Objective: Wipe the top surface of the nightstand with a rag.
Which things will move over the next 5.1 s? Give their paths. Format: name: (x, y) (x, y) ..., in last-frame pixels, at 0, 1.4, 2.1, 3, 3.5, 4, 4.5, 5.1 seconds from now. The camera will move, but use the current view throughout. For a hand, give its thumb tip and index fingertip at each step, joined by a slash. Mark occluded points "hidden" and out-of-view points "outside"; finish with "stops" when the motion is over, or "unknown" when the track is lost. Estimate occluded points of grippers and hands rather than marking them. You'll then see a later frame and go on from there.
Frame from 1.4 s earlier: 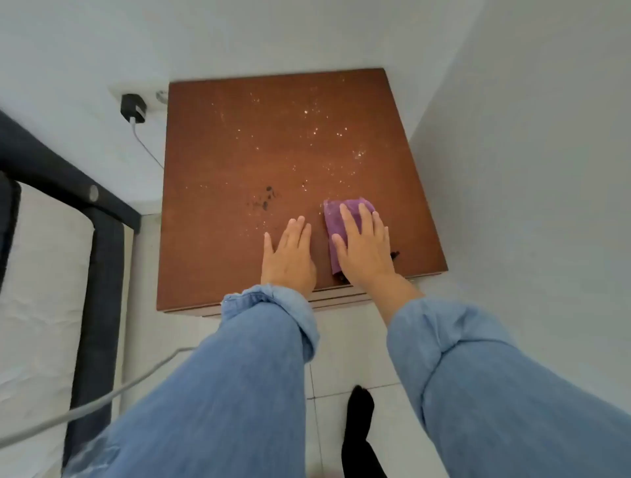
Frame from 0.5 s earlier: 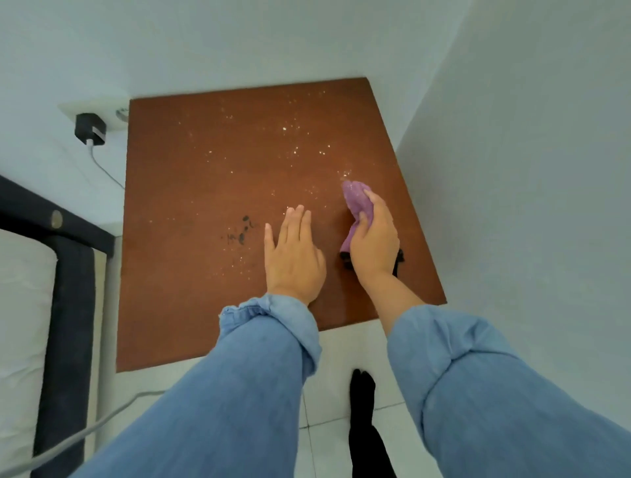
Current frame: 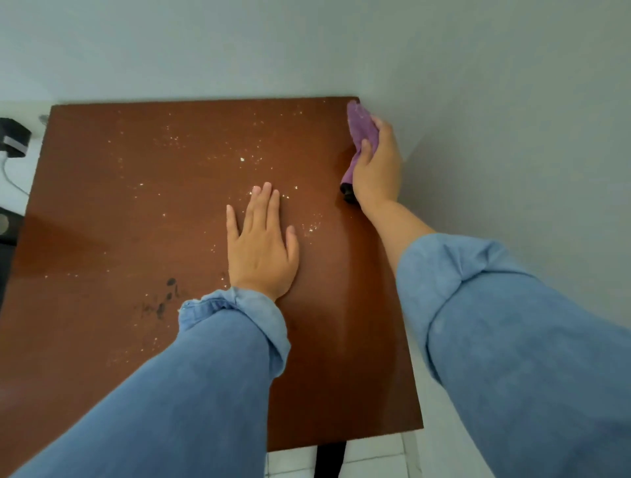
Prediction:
purple rag with black trim: (361, 148) (343, 256) (341, 289) (369, 344) (319, 138) (272, 120) (275, 166) (288, 292)
left hand: (288, 224)/(273, 188) (288, 225)/(273, 184) (281, 333)/(274, 287) (272, 311)/(263, 263) (248, 208)/(236, 170) (244, 207)/(235, 170) (237, 208)/(235, 169) (236, 205)/(236, 170)
right hand: (368, 143)/(371, 117) (326, 259)/(325, 242) (322, 295)/(319, 269) (365, 323)/(362, 299) (318, 122)/(319, 103) (256, 100)/(255, 94) (262, 141)/(262, 160) (281, 271)/(281, 292)

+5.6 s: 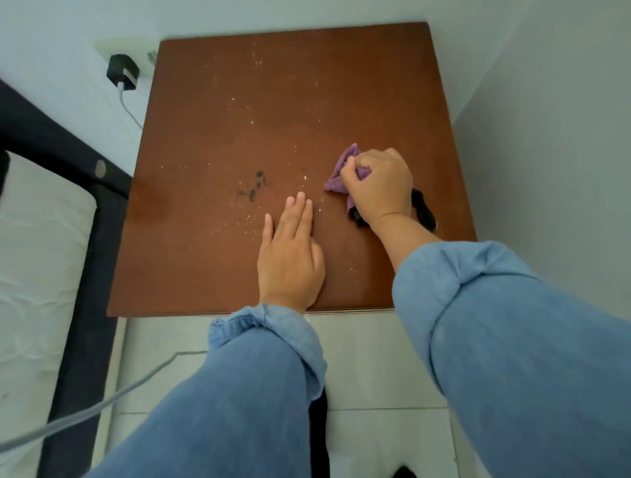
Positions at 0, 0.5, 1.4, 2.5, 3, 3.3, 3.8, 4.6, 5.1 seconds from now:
purple rag with black trim: (359, 181) (361, 258) (381, 185) (308, 48) (310, 158) (312, 176) (309, 174) (296, 290) (295, 215)
left hand: (312, 237)/(309, 198) (304, 233)/(304, 195) (289, 189)/(289, 161) (261, 150)/(263, 123) (260, 154)/(263, 125) (255, 157)/(256, 127) (220, 245)/(217, 210) (216, 243)/(216, 209) (224, 249)/(219, 216)
right hand: (354, 154)/(352, 177) (328, 254)/(333, 247) (397, 121)/(373, 159) (296, 26)/(295, 25) (299, 158)/(285, 148) (299, 171)/(285, 163) (293, 163)/(280, 160) (281, 287)/(268, 286) (287, 188)/(268, 181)

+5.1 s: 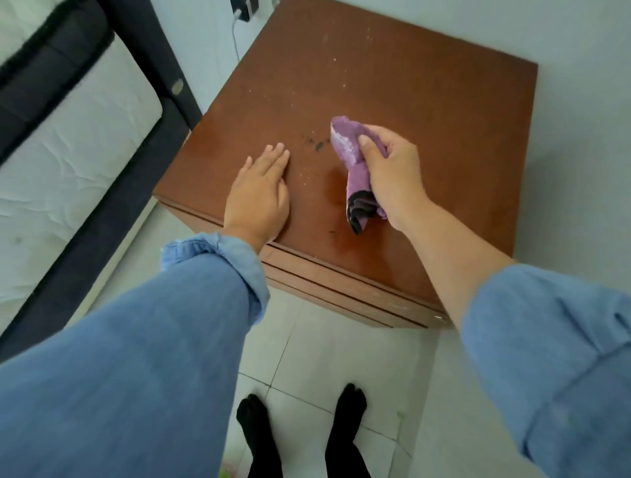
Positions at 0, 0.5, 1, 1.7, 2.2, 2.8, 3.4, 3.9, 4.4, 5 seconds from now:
purple rag with black trim: (357, 169) (382, 44) (382, 30) (334, 110) (332, 109) (293, 203) (272, 223) (348, 44) (329, 9) (295, 75)
left hand: (278, 176)/(284, 147) (293, 120)/(295, 91) (297, 115)/(298, 92) (294, 116)/(297, 95) (231, 168)/(238, 140) (230, 173)/(238, 142) (219, 156)/(234, 138) (252, 90)/(256, 68) (256, 78)/(260, 62) (254, 77)/(258, 63)
right hand: (362, 140)/(348, 128) (393, 15)/(389, 8) (377, 4)/(373, 2) (318, 97)/(309, 92) (319, 92)/(309, 87) (280, 197)/(269, 189) (270, 190)/(254, 175) (351, 12)/(337, 6) outside (277, 63)/(269, 61)

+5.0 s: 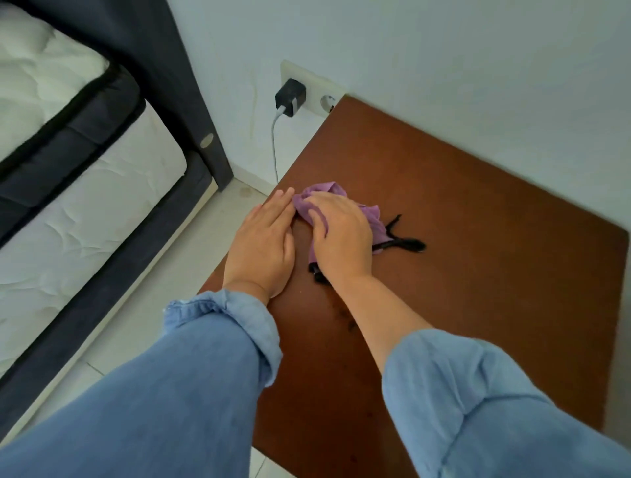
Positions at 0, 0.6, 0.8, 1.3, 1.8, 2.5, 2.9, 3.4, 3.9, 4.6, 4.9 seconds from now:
purple rag with black trim: (335, 221) (332, 223) (331, 226) (263, 342) (265, 341) (265, 299) (356, 124) (353, 124) (302, 201) (302, 206) (242, 298)
left hand: (288, 225)/(294, 195) (221, 321)/(237, 281) (218, 317)/(236, 279) (210, 332)/(232, 282) (167, 375)/(162, 331) (172, 313)/(180, 274) (257, 221)/(255, 194) (264, 218)/(250, 193) (259, 219)/(249, 190) (186, 313)/(197, 271) (178, 314)/(193, 275)
right hand: (317, 207)/(307, 198) (317, 205)/(308, 198) (316, 208)/(307, 196) (239, 329)/(234, 311) (248, 324)/(242, 307) (265, 268)/(262, 246) (361, 94)/(350, 87) (349, 100)/(345, 97) (287, 184)/(278, 181) (283, 192)/(284, 182) (218, 287)/(215, 272)

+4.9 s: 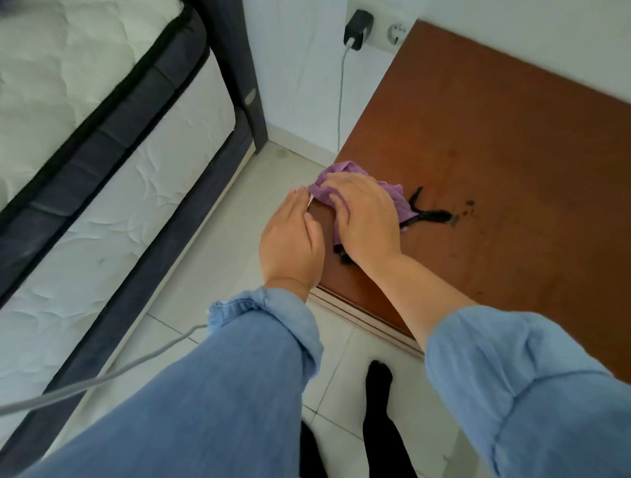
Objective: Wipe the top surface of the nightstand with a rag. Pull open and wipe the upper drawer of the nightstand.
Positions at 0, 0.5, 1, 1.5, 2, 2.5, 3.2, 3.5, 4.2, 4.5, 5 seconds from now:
purple rag with black trim: (355, 202) (352, 203) (353, 198) (322, 264) (425, 424) (512, 417) (530, 427) (551, 422) outside outside (533, 468)
wooden drawer with a silver lock: (385, 330) (385, 330) (385, 330) (385, 330) (385, 330) (385, 330) (405, 362) (413, 354) (397, 409) (398, 399) (401, 402)
left hand: (305, 214)/(304, 187) (302, 215)/(305, 186) (304, 232)/(310, 201) (297, 271)/(292, 260) (312, 301)/(293, 260) (315, 282)/(282, 253) (318, 292)/(281, 253) (322, 294)/(280, 252) (318, 359)/(296, 319) (385, 406)/(394, 365) (390, 420)/(395, 372)
right hand: (337, 190)/(326, 182) (336, 189)/(326, 181) (338, 188)/(332, 176) (309, 249)/(304, 236) (458, 405)/(440, 389) (554, 430)/(550, 404) (585, 448)/outside (593, 435)/(626, 433) outside outside (575, 477)/(552, 442)

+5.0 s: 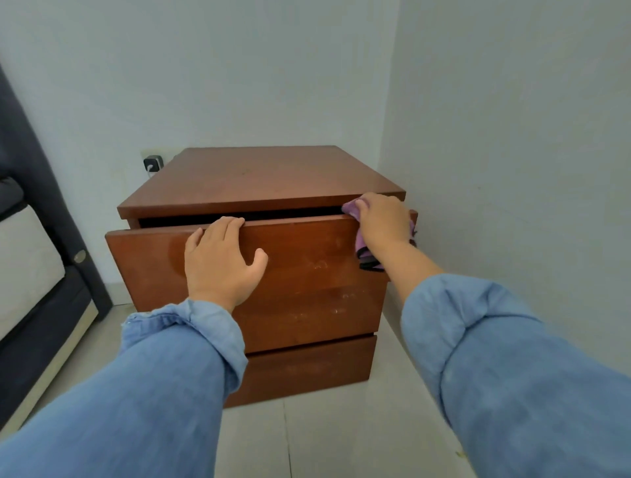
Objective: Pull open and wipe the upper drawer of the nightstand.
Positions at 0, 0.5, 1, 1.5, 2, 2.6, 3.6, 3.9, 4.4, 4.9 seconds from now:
purple rag with black trim: (369, 232) (307, 241) (261, 245) (229, 249) (178, 254) (140, 258) (319, 259) (315, 254) (374, 230) (368, 263)
left hand: (260, 248)/(243, 221) (226, 242)/(217, 213) (189, 257)/(177, 223) (136, 249)/(123, 233) (91, 241)/(116, 231) (120, 279)/(130, 267) (243, 252)/(244, 228) (243, 248)/(245, 224) (293, 251)/(304, 214) (306, 254)/(311, 213)
right hand: (363, 196)/(355, 207) (295, 203)/(293, 214) (249, 209)/(246, 221) (211, 216)/(213, 222) (150, 217)/(157, 223) (115, 218)/(119, 229) (314, 222)/(308, 229) (314, 218)/(308, 223) (394, 206)/(390, 203) (366, 253)/(366, 242)

